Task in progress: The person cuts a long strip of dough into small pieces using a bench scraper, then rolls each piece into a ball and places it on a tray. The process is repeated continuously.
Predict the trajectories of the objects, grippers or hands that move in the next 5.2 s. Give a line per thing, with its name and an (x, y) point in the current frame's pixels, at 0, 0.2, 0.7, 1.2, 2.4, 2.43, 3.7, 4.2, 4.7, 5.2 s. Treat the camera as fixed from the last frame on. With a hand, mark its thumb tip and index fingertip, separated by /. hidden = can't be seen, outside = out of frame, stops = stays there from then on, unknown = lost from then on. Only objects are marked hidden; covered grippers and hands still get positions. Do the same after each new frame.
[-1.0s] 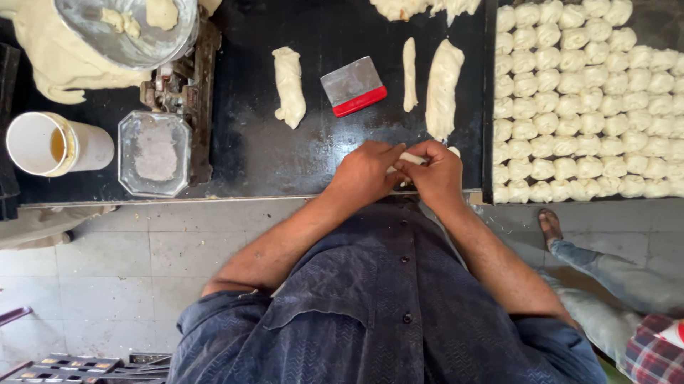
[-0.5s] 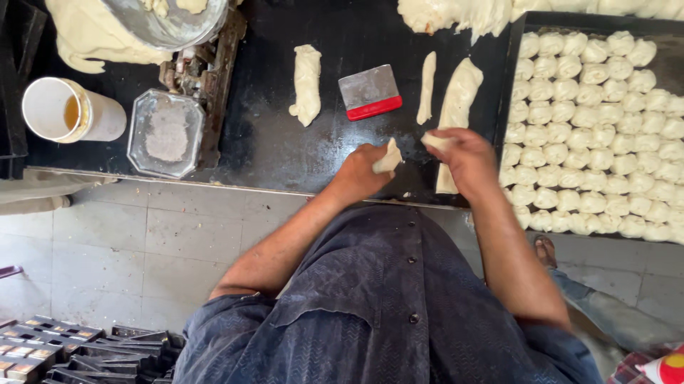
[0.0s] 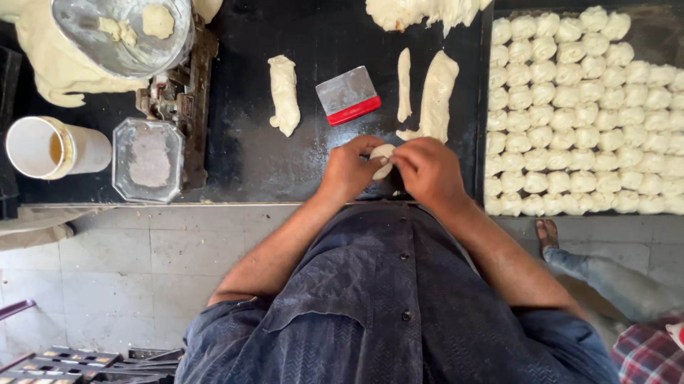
small dough piece: (382, 160) (395, 159) (518, 113) (666, 60) (661, 56) stops
small dough piece: (453, 173) (453, 173) (453, 173) (453, 173) (411, 161) (408, 161) (386, 159) (409, 155) (534, 148) outside
left hand: (384, 159)/(380, 140) (392, 152)/(397, 142) (392, 153)/(396, 144) (377, 167)/(377, 161) (409, 162)/(419, 148) (408, 162)/(418, 148) (387, 176)/(385, 135) (401, 157)/(409, 145) (423, 154)/(430, 145) (397, 175)/(395, 170)
right hand: (393, 155)/(396, 149) (401, 180)/(397, 165) (531, 124)/(554, 102) outside (415, 184)/(421, 164) (415, 184)/(420, 166) (423, 139)/(412, 140) (414, 183)/(413, 167) (513, 157)/(535, 134) outside

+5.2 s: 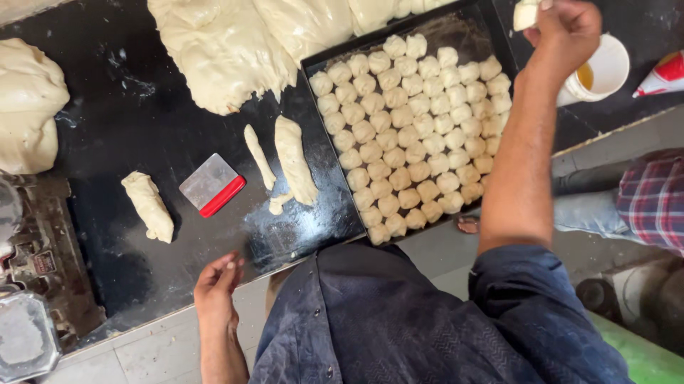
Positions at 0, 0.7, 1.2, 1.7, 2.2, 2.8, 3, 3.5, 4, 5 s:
small dough piece: (526, 15) (413, 72) stops
long wide dough strip: (294, 160) (294, 160) (317, 213) (282, 248) (275, 246) (277, 232) (265, 244) (225, 268) stops
red-handled bench scraper: (212, 186) (212, 186) (212, 186) (212, 186) (212, 186) (212, 186) (212, 186) (228, 162) (263, 244) (311, 207)
left hand: (230, 264)/(230, 257) (219, 255)/(222, 245) (257, 295)/(257, 252) (204, 309)/(212, 287) (224, 281)/(224, 264) (217, 273)/(220, 257) (200, 279)/(202, 264) (154, 335)/(146, 326) (160, 328)/(154, 316) (177, 288)/(157, 287)
right hand: (544, 9)/(554, 17) (252, 146)/(261, 128) (225, 280)/(216, 249) (292, 257)/(293, 242) (295, 265)/(278, 249) (247, 287)/(223, 275) (225, 301)/(197, 295) (193, 200)/(164, 194) (215, 256)/(204, 236) (278, 223)/(273, 206)

